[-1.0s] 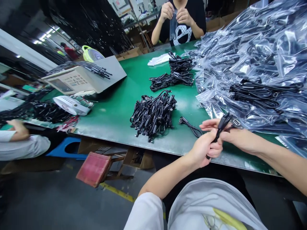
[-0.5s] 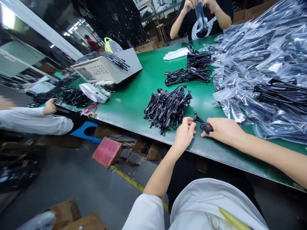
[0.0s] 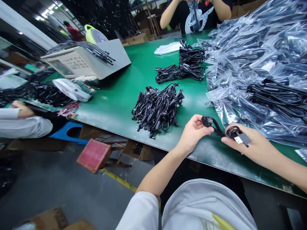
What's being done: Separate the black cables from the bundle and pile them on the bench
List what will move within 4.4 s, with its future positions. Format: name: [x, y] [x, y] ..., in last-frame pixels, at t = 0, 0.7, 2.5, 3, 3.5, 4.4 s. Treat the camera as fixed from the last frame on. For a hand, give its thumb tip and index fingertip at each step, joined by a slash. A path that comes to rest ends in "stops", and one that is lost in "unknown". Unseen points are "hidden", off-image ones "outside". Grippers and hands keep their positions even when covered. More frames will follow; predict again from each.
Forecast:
bunch of coiled black cables: [236, 135] [236, 139] hidden hidden [270, 135] [266, 127]
coiled black USB cable: [214, 127] [223, 126] hidden hidden hidden hidden
left hand: [218, 129]/[206, 123] [217, 132]/[210, 119] [212, 137]/[212, 137] [157, 115]/[152, 107] unknown
right hand: [219, 139]/[226, 139] [218, 147]/[223, 142] unknown

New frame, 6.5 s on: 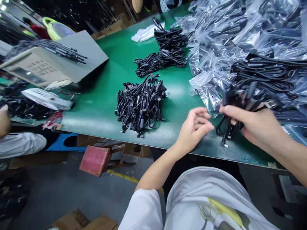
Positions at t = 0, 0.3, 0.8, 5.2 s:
bunch of coiled black cables: [238, 112] [255, 102] [248, 106] [223, 121]
left hand: [217, 127]/[212, 115] [230, 135]/[229, 139] [228, 131]/[228, 140] [212, 119]/[200, 112]
right hand: [220, 109]/[228, 110] [235, 95]/[245, 99] [231, 98]/[241, 101] [210, 128]/[207, 119]

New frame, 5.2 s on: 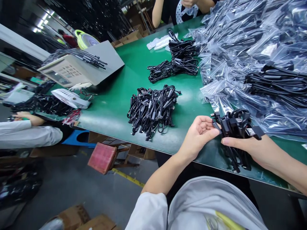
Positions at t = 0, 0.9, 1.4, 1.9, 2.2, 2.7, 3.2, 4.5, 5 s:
bunch of coiled black cables: [236, 134] [239, 138] [239, 138] [236, 137] [233, 133] [261, 118] [256, 122] [249, 129] [247, 128]
left hand: [225, 132]/[211, 122] [216, 126]/[211, 116] [219, 134]/[210, 112] [216, 129]/[217, 111] [212, 124]/[210, 110] [248, 155]/[231, 145] [241, 150]/[232, 145] [158, 96]/[157, 98] [155, 76]/[161, 87]
right hand: [221, 139]/[218, 130] [232, 140]/[223, 143] [233, 141]/[223, 140] [225, 137]/[221, 143] [224, 133]/[220, 133] [250, 108]/[246, 110] [244, 110]/[241, 112] [233, 124]/[232, 120] [234, 124]/[230, 118]

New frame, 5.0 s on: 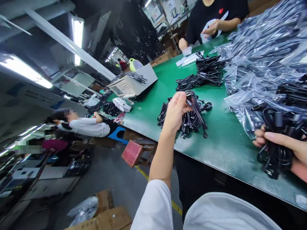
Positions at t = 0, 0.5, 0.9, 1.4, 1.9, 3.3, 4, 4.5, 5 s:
bunch of coiled black cables: [278, 141] [276, 153] [265, 150] [264, 150] [287, 136] [291, 135] [284, 137] [288, 142] [223, 79]
coiled black USB cable: [196, 112] [246, 136] [243, 136] [241, 139] hidden hidden hidden hidden hidden
coiled black USB cable: hidden hidden hidden hidden hidden hidden [205, 106] [220, 113] [208, 123]
left hand: [186, 89]/[189, 98] [241, 134]/[231, 127] [234, 129]/[232, 126] [235, 130]/[231, 128] [269, 170]/[251, 154] [266, 162]/[258, 160] [201, 111]/[202, 108] [217, 117]/[220, 118] [210, 130]/[213, 131]
right hand: [261, 134]/[258, 129] [256, 145]/[250, 151] [247, 145]/[244, 148] [244, 147]/[243, 147] [263, 127]/[266, 127] [273, 124]/[275, 124] [269, 128]/[266, 125] [267, 133]/[263, 132] [212, 96]/[215, 84]

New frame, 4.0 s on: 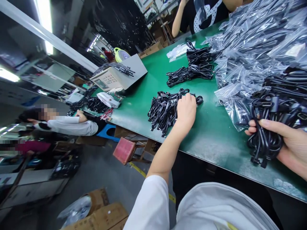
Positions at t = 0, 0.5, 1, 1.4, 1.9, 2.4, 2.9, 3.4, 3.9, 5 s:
bunch of coiled black cables: [268, 128] [271, 132] [211, 71] [171, 73] [176, 76] stops
coiled black USB cable: [196, 100] [209, 106] [197, 117] [198, 112] [195, 117] [230, 130] [227, 136] [228, 133] [244, 126] [273, 135]
left hand: [192, 105]/[193, 102] [206, 110]/[209, 111] [199, 124]/[203, 125] [187, 118]/[215, 123] [193, 114]/[203, 114] [216, 119]/[213, 112] [215, 124]/[210, 116] [216, 127]/[219, 113] [232, 142]/[228, 124] [231, 146]/[231, 141]
right hand: [255, 120]/[252, 117] [253, 125]/[249, 124] [201, 89]/[205, 76] [167, 72]/[167, 67] [188, 90]/[194, 97] [228, 139]/[233, 149] [231, 139]/[237, 157] [227, 144]/[237, 154] [238, 119]/[234, 128] [249, 118]/[258, 122]

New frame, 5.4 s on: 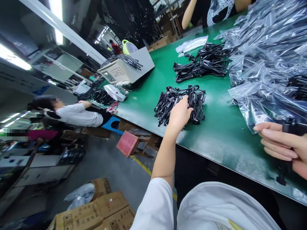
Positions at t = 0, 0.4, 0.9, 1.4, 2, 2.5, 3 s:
coiled black USB cable: [288, 146] [276, 150] [290, 137] [273, 147] [274, 145] [271, 145] outside
coiled black USB cable: hidden [231, 128] [264, 142] [253, 154] [248, 142] [253, 153] [292, 132]
left hand: [191, 108]/[189, 97] [233, 128]/[233, 118] [241, 134]/[240, 130] [249, 144]/[239, 138] [238, 128]/[238, 124] [247, 134]/[243, 131] [281, 165]/[266, 157]

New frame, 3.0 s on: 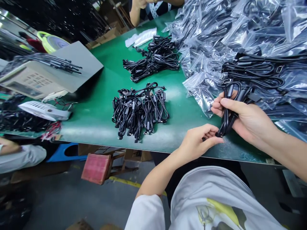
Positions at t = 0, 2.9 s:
left hand: [226, 141]/[219, 136] [190, 120]/[188, 112]

